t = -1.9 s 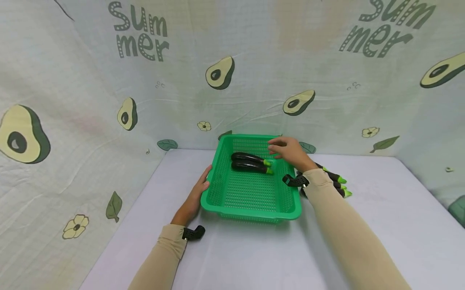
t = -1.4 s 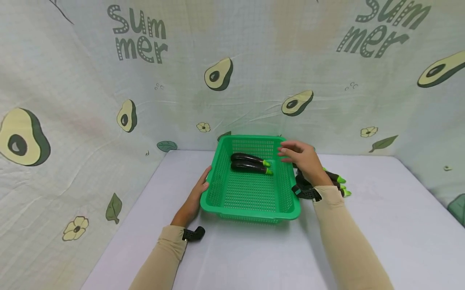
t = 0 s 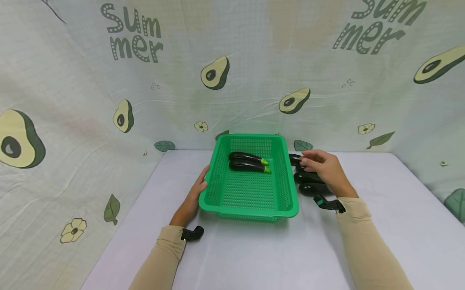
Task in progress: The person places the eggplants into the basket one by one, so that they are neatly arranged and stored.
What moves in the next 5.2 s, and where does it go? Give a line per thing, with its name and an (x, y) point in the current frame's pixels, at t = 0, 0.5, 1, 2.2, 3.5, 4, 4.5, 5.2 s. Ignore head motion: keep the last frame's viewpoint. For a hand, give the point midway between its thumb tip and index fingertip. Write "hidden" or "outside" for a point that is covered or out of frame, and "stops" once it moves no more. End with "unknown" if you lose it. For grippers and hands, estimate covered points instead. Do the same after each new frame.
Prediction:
right hand: (305, 157) (318, 164) (330, 168) (333, 176) (329, 185) (329, 189) stops

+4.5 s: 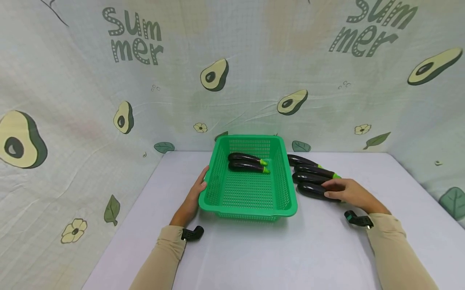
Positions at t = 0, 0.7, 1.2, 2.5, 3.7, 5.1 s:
dark purple eggplant with green stem: (320, 192) (320, 191) (319, 188) (320, 176) (317, 167) (305, 163)
right hand: (327, 192) (327, 191) (329, 190) (331, 177) (328, 167) (315, 162)

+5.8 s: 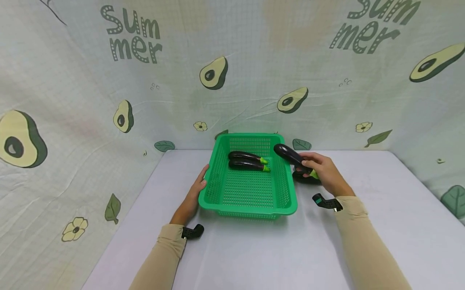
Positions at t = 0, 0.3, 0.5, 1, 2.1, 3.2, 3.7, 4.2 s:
dark purple eggplant with green stem: (294, 159) (291, 158) (288, 158) (285, 156) (270, 152) (257, 154) (254, 156) (250, 159)
right hand: (304, 158) (300, 158) (297, 158) (294, 156) (279, 151) (266, 154) (261, 155) (258, 157)

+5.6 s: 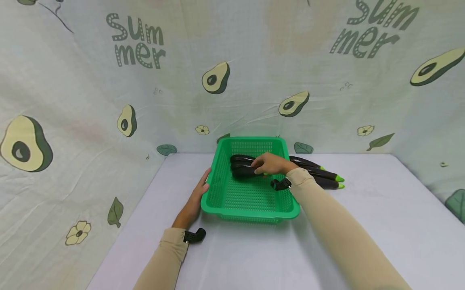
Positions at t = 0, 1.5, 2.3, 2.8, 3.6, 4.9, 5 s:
right hand: (255, 170) (256, 168) (283, 148) (301, 159) (318, 166) (334, 169) (335, 170)

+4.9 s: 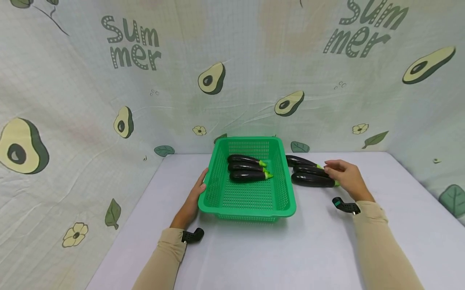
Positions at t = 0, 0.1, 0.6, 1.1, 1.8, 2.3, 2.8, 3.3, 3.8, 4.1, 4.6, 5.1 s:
dark purple eggplant with green stem: (314, 180) (314, 180) (314, 180) (312, 181) (313, 182) (314, 182) (314, 179) (315, 174) (315, 170) (314, 167) (313, 162) (308, 157)
right hand: (330, 167) (330, 167) (328, 170) (321, 176) (319, 183) (323, 181) (324, 180) (326, 175) (327, 172) (326, 169) (325, 166) (321, 161)

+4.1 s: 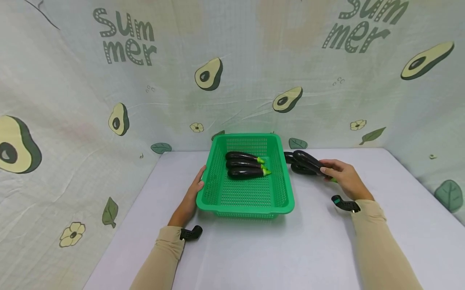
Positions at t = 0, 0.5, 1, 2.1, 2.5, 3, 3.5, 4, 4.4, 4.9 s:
dark purple eggplant with green stem: (312, 164) (311, 159) (307, 155) (291, 155) (284, 155) (274, 152) (262, 153) (255, 156) (249, 162) (246, 167)
right hand: (325, 166) (323, 162) (319, 158) (304, 158) (297, 159) (286, 155) (275, 154) (265, 156) (259, 160) (254, 165)

